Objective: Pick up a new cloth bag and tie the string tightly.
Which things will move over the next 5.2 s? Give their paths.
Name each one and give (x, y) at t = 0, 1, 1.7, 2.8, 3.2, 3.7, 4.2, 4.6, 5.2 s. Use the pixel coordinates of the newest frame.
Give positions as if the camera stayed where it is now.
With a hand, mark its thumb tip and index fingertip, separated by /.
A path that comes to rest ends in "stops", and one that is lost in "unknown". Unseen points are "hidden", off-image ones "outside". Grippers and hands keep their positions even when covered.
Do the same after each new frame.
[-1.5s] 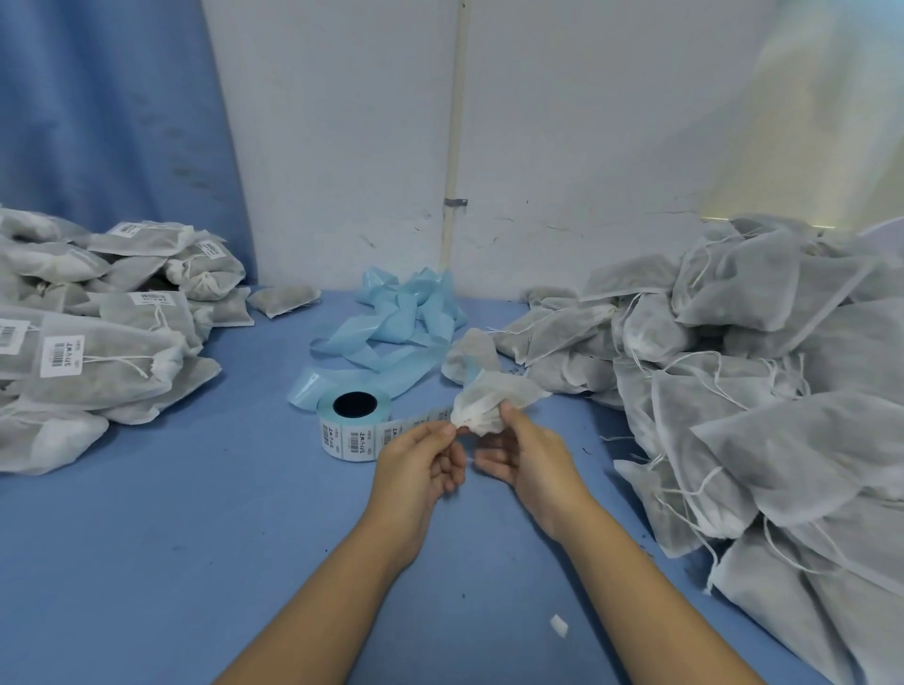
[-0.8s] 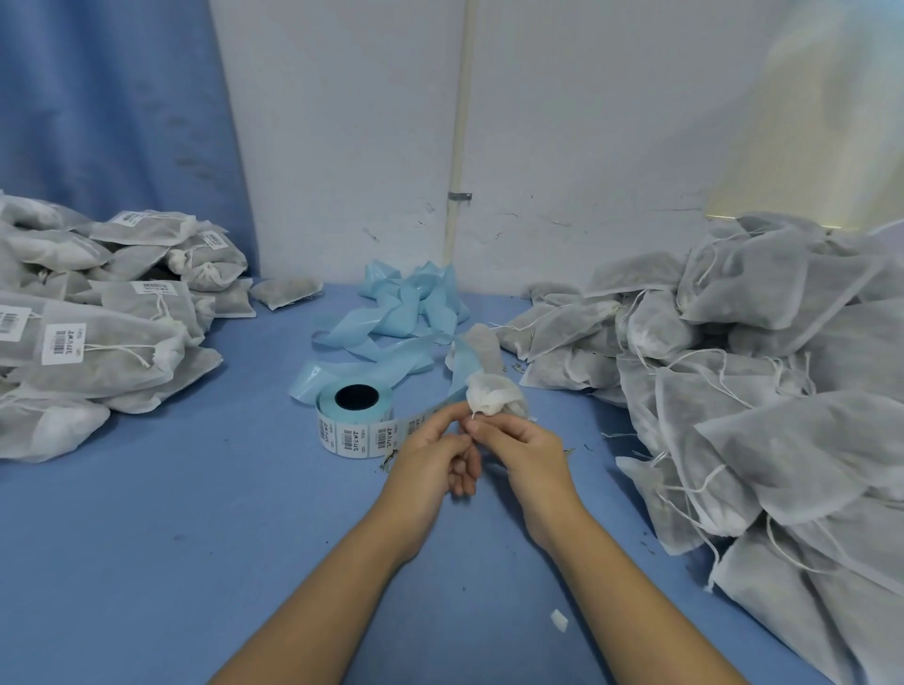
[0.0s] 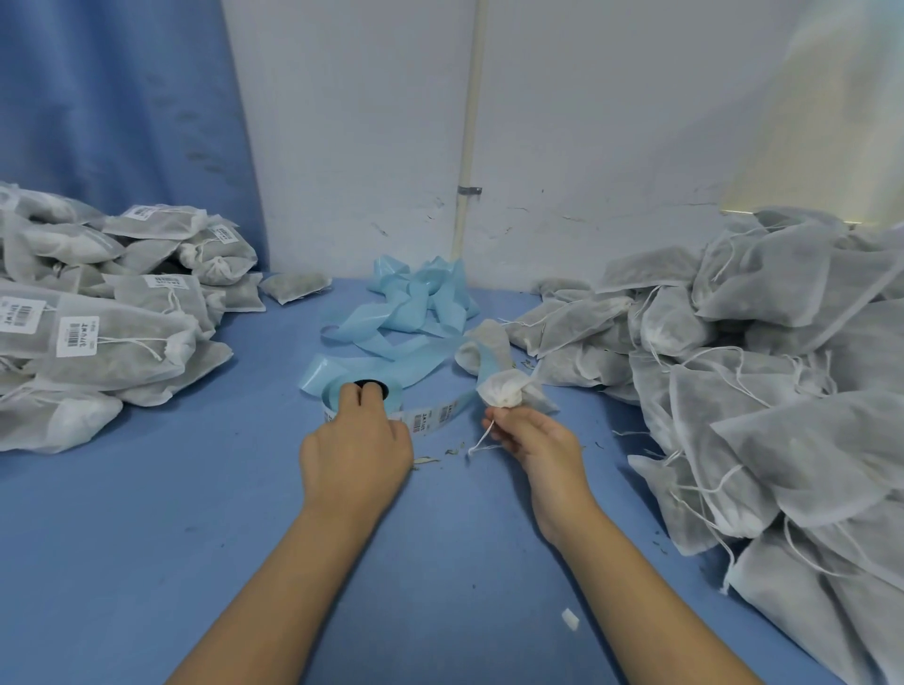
white drawstring cloth bag: (511, 390) (499, 390) (501, 384) (483, 387) (481, 386) (485, 407) stops
roll of barcode labels on blue backing: (364, 401) (344, 394) stops
left hand: (378, 414)/(370, 392) (482, 428)/(489, 424) (452, 421)/(461, 426) (477, 424)/(493, 413) (477, 427)/(493, 427) (456, 404)/(473, 413) (457, 411)/(472, 413) (461, 409)/(473, 416) (466, 415)/(478, 419)
right hand: (493, 414)/(483, 418) (481, 420)/(474, 418) (497, 405)/(490, 412) (504, 434)/(488, 387) (496, 411)/(484, 387) (482, 411)/(483, 400) (464, 427)/(468, 429) (473, 421)/(467, 427) (515, 413)/(513, 410)

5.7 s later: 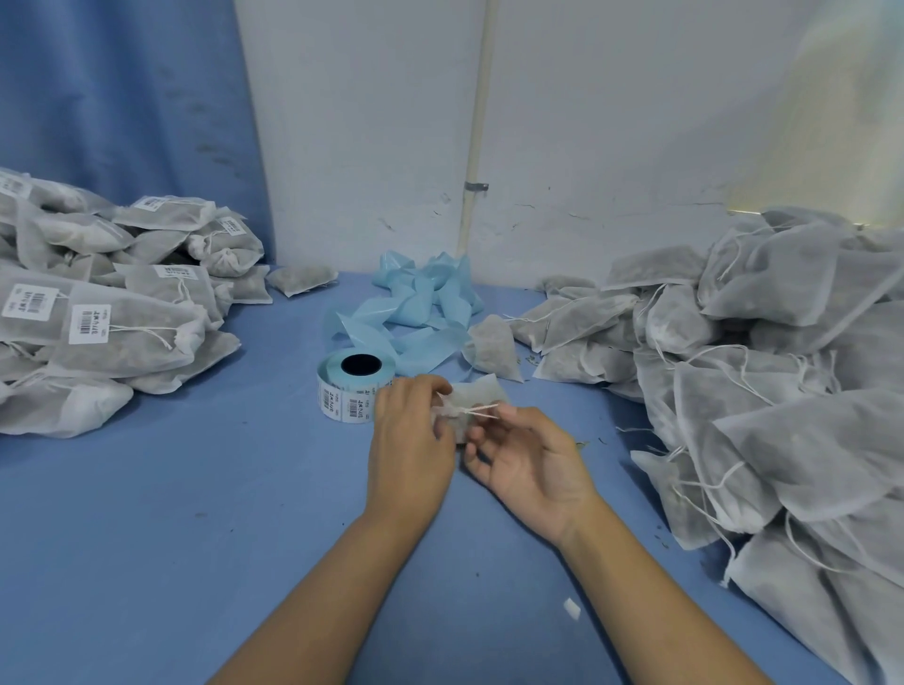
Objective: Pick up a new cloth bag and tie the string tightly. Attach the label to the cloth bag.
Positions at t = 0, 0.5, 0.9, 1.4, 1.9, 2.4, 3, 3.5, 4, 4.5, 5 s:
white drawstring cloth bag: (473, 404) (448, 393) (445, 398) (442, 388) (412, 383) (405, 432) (439, 448) stops
left hand: (436, 422)/(448, 387) (399, 381)/(406, 365) (400, 393)/(414, 374) (459, 389)/(438, 366) (415, 372)/(412, 367) (397, 420)/(399, 426) (435, 439)/(456, 421) (439, 448)/(465, 415) stops
right hand: (488, 413)/(485, 414) (482, 407)/(486, 410) (481, 405)/(479, 406) (477, 405)/(474, 408) (453, 426)/(456, 431) (463, 428)/(463, 431) (492, 409)/(482, 392) (472, 420)/(475, 391) (473, 427)/(466, 411) (484, 413)/(469, 404) (487, 414)/(471, 404)

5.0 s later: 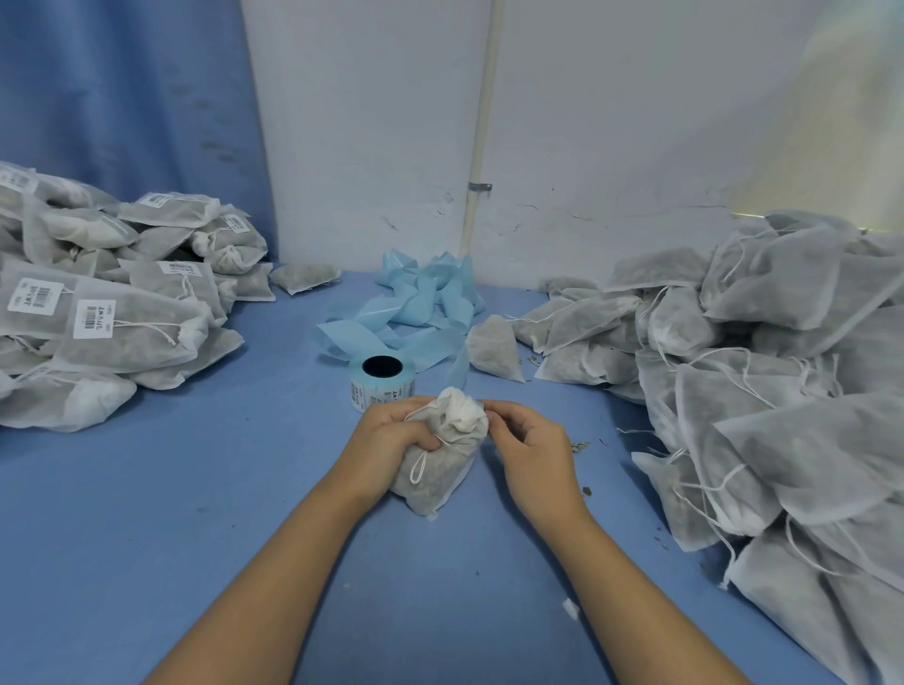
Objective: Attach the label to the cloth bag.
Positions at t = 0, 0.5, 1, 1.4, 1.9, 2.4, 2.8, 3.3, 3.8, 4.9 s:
white drawstring cloth bag: (441, 451) (429, 448) (428, 446) (431, 445) (427, 401) (437, 398) (403, 367) (418, 359) (441, 361) (470, 380)
white barcode label: hidden hidden hidden hidden (494, 395) (444, 444) (456, 396) (455, 396) (451, 407) (467, 407)
left hand: (439, 445)/(466, 418) (427, 442)/(443, 432) (426, 440)/(443, 426) (434, 441)/(444, 430) (430, 396)/(430, 358) (442, 402)/(445, 367) (407, 361)/(393, 340) (420, 366)/(399, 348) (442, 362)/(423, 351) (451, 399)/(460, 400)
right hand: (488, 414)/(472, 403) (468, 422)/(467, 409) (476, 414)/(478, 406) (496, 401)/(489, 395) (511, 404)/(508, 387) (462, 430)/(466, 352) (463, 410)/(468, 381) (443, 410)/(439, 410) (452, 392)/(432, 417) (485, 396)/(477, 392)

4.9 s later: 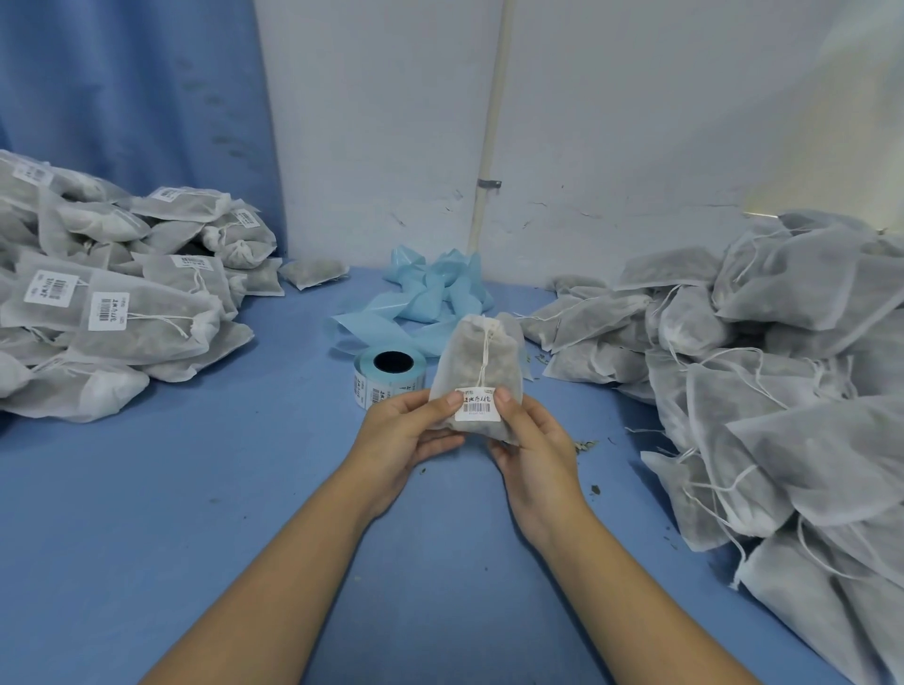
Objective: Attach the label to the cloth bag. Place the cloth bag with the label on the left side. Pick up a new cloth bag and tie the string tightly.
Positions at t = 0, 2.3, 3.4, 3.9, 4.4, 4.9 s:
white drawstring cloth bag: (479, 377) (312, 285) stops
white drawstring cloth bag: hidden (531, 362) (538, 385) (524, 363) (538, 372) (535, 380)
white barcode label: (476, 404) (295, 278) stops
left hand: (461, 395)/(469, 396) (488, 346)/(490, 348) (473, 393)/(484, 421) (499, 404)/(514, 377) (499, 430)/(531, 390) (488, 406)/(490, 418)
right hand: (494, 393)/(486, 388) (573, 374)/(525, 382) (540, 387)/(538, 395) (541, 375)/(507, 386) (525, 400)/(524, 395) (531, 394)/(519, 392)

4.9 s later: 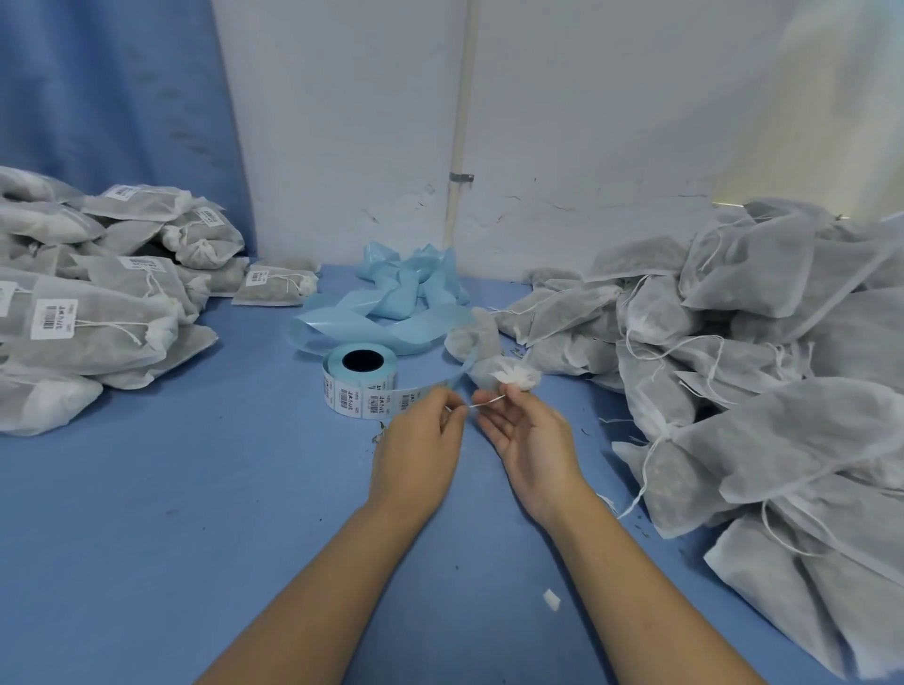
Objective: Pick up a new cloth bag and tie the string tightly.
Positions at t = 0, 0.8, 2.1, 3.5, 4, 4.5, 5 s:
white drawstring cloth bag: (506, 374) (479, 364) (506, 392) (495, 389) (493, 391) (486, 390) (484, 354)
left hand: (459, 403)/(462, 414) (470, 405)/(495, 384) (458, 388)/(471, 392) (456, 389)/(465, 398) (450, 388)/(460, 396) (442, 429)/(479, 370) (437, 372)/(441, 353)
right hand: (503, 389)/(490, 387) (498, 418)/(486, 373) (466, 402)/(467, 403) (482, 389)/(478, 395) (486, 396)/(488, 401) (501, 388)/(502, 393) (484, 398)/(498, 395)

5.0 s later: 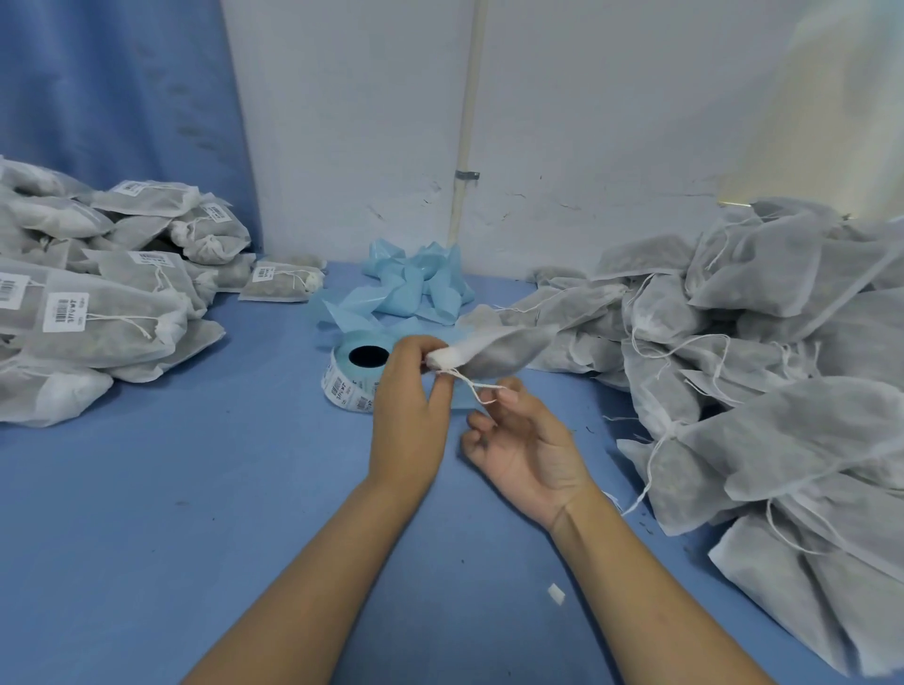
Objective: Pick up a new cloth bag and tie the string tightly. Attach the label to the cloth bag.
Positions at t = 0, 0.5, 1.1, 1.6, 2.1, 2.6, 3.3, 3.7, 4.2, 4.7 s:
white drawstring cloth bag: (490, 350) (474, 364) (472, 362) (438, 357) (407, 435) (442, 456) (444, 454) (444, 453) (443, 452) (434, 420)
left hand: (444, 368)/(448, 349) (420, 336)/(431, 318) (480, 375)/(429, 325) (431, 355)/(422, 329) (375, 391)/(385, 408) (440, 418)/(473, 415) (438, 413)/(478, 401) (438, 412)/(475, 402) (440, 412)/(476, 404) (416, 391)/(437, 366)
right hand: (491, 394)/(505, 391) (487, 383)/(501, 384) (485, 390)/(501, 397) (452, 405)/(463, 408) (471, 404)/(476, 407) (467, 407)/(470, 380) (478, 405)/(476, 383) (475, 409)/(472, 385) (477, 399)/(470, 389) (513, 390)/(511, 381)

